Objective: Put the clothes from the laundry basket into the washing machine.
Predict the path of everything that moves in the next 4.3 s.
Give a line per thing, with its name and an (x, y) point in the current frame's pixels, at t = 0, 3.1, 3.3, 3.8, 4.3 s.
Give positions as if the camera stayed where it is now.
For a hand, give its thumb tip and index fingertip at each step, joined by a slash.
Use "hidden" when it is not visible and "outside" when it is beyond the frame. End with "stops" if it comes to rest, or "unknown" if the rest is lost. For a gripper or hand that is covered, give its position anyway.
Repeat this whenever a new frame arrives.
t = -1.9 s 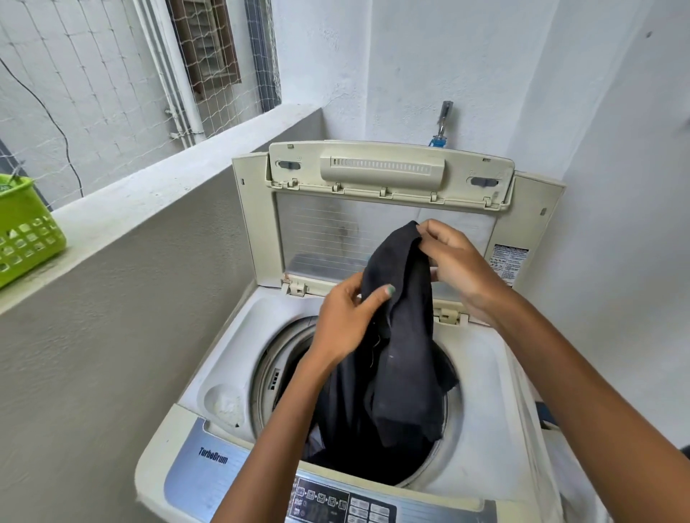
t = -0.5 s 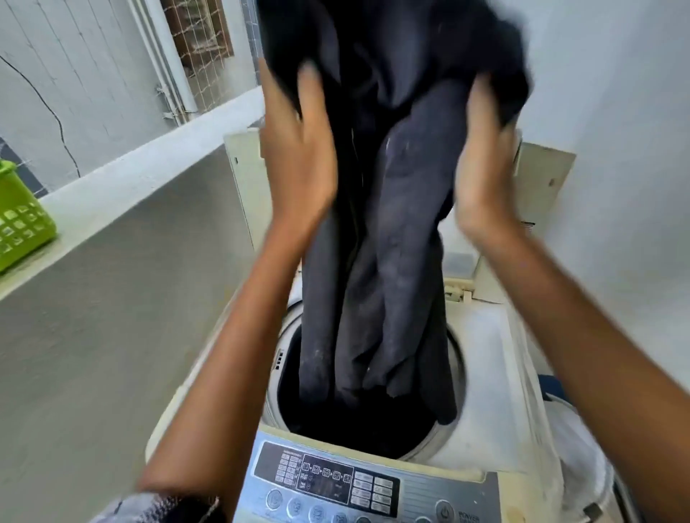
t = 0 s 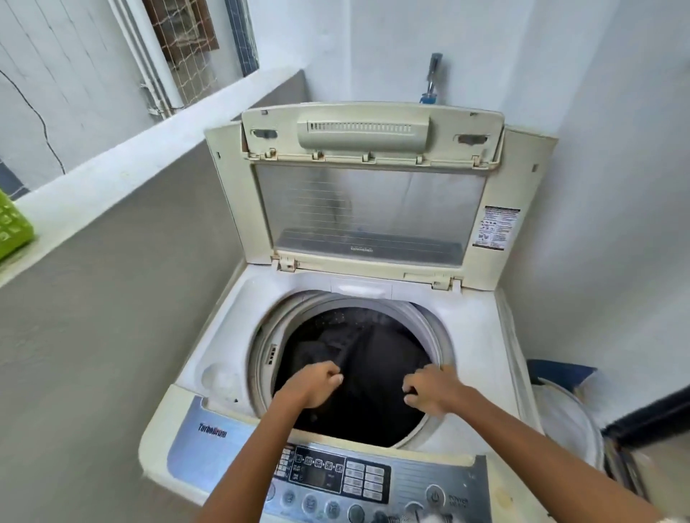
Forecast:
white shirt: (563, 431) (650, 350) (662, 345) (531, 302) (362, 268)
left hand: (342, 378)/(338, 377) (578, 360)/(597, 355) (590, 345)/(611, 348) (477, 279)/(525, 305) (321, 265)/(352, 268)
right hand: (407, 395)/(409, 392) (647, 332)/(645, 321) (662, 312)/(667, 299) (533, 241)/(524, 238) (411, 240)/(419, 241)

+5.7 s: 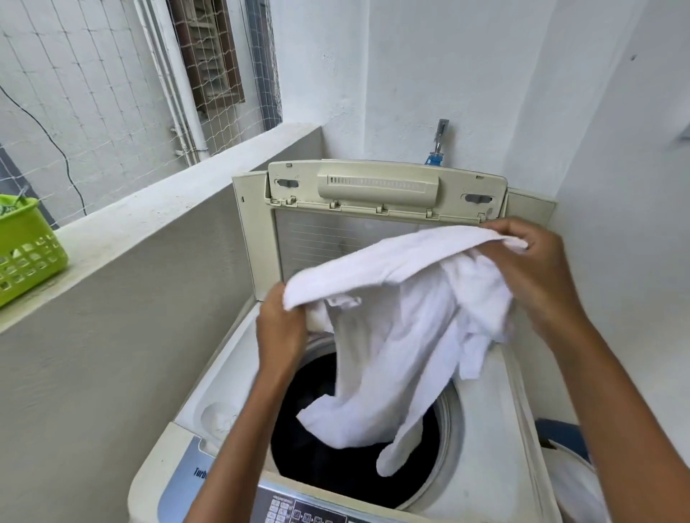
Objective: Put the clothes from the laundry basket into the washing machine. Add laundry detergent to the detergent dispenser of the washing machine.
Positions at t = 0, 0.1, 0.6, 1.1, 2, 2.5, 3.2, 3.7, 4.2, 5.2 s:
white shirt: (399, 329) (408, 335) (374, 319) (355, 310) (354, 405) stops
left hand: (301, 294)/(311, 293) (283, 275)/(291, 269) (275, 246)/(291, 262) (264, 261)/(266, 252) (362, 454)/(364, 450) (352, 440)/(351, 449) (347, 439)/(341, 452) (356, 455)/(353, 468) (349, 443)/(357, 455) (349, 318)/(356, 332)
right hand: (474, 238)/(470, 235) (492, 235)/(492, 228) (478, 210)/(453, 239) (421, 237)/(426, 205) (386, 457)/(384, 466) (389, 458)/(399, 485) (399, 452)/(406, 476) (396, 467)/(406, 488) (387, 451)/(381, 459) (396, 322)/(384, 333)

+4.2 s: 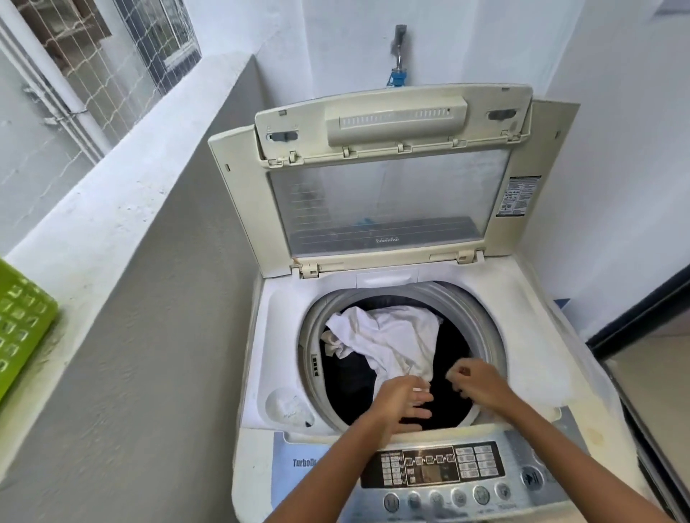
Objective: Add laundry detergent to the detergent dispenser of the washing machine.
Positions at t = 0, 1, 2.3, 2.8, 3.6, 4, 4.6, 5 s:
left hand: (424, 384)/(434, 391) (367, 269)/(375, 280) (369, 278)/(373, 284) (372, 297)/(374, 299) (358, 304)/(352, 302) (291, 306)/(284, 287) outside outside
right hand: (450, 377)/(449, 386) (416, 260)/(402, 274) (413, 269)/(409, 273) (416, 287)/(410, 288) (431, 310)/(422, 310) (349, 276)/(335, 278) outside outside

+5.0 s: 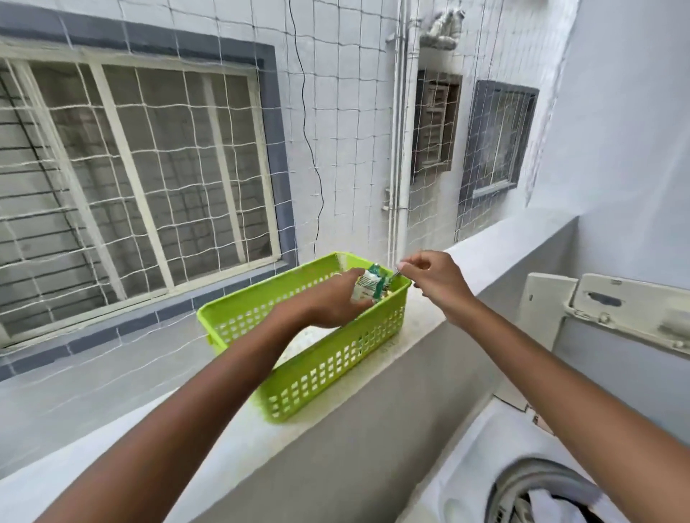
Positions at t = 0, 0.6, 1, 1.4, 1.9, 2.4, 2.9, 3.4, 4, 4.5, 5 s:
metal spoon: (397, 274) (396, 265) (390, 268) (393, 272) (412, 273) (428, 272) (450, 274) (551, 320) outside outside outside
left hand: (375, 298)/(364, 267) (355, 318)/(354, 273) (336, 320)/(350, 280) (335, 323)/(347, 285) (330, 324)/(348, 277) (339, 329)/(348, 281) (350, 325)/(353, 279) (450, 290)/(451, 239) (607, 497)/(607, 469) outside outside
right hand: (399, 265)/(397, 266) (406, 253)/(397, 253) (395, 251)/(386, 260) (401, 260)/(385, 268) (431, 262)/(418, 260) (462, 259)/(450, 256) (493, 263)/(485, 261) (617, 321)/(610, 316) outside outside outside

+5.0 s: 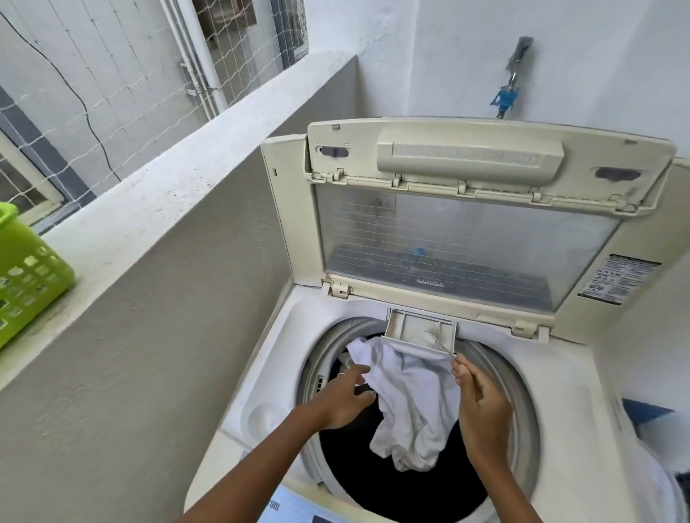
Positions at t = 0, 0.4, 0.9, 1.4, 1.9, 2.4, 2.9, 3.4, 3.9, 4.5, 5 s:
green and white detergent packet: outside outside outside outside outside outside outside (7, 222) (4, 219) outside outside
metal spoon: (442, 346) (443, 343) (204, 283) outside outside outside outside (2, 181) (0, 179) (98, 154) (423, 263)
left hand: (374, 392)/(369, 366) (353, 371)/(357, 341) (22, 313)/(57, 264) outside outside outside outside outside outside outside (329, 302)/(327, 263)
right hand: (465, 369)/(457, 356) (480, 364)/(468, 356) (291, 304)/(273, 290) (73, 180)/(43, 185) outside outside outside (49, 152)/(20, 165) (69, 139)/(39, 147) (175, 129)/(154, 132) (492, 269)/(479, 270)

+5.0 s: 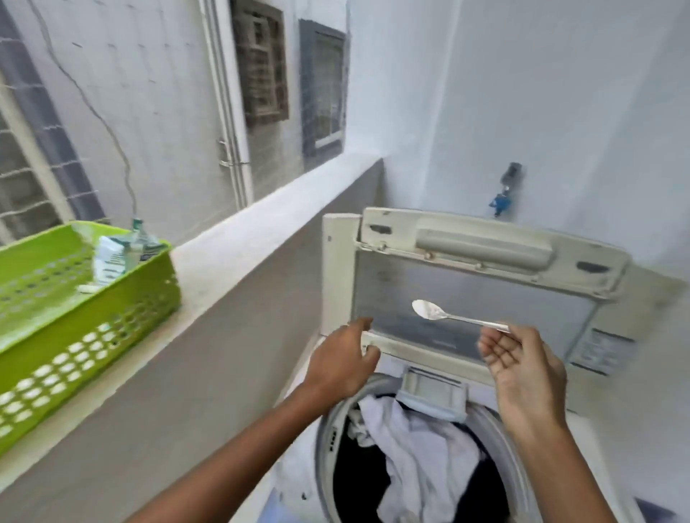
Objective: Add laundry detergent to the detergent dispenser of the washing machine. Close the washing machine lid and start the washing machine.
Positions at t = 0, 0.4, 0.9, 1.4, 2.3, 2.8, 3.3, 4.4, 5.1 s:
green and white detergent packet: (119, 254) (119, 254) (119, 254) (119, 254) (119, 254) (119, 254) (133, 259) (113, 260) hidden
metal spoon: (457, 317) (480, 392) (444, 393) (453, 396) (385, 322) (193, 220) (145, 226) (152, 235) hidden
left hand: (376, 344)/(372, 314) (418, 423)/(408, 403) (416, 433)/(401, 409) (421, 428)/(409, 407) (335, 346)/(337, 317) (47, 242)/(73, 217) (130, 280)/(99, 245) (313, 357)/(318, 321) (412, 429)/(402, 388)
right hand: (510, 325)/(502, 324) (520, 409)/(512, 408) (462, 412)/(454, 406) (464, 421)/(453, 422) (431, 344)/(422, 342) (259, 214)/(246, 215) (188, 200)/(184, 211) (392, 398)/(383, 399) (469, 455)/(473, 445)

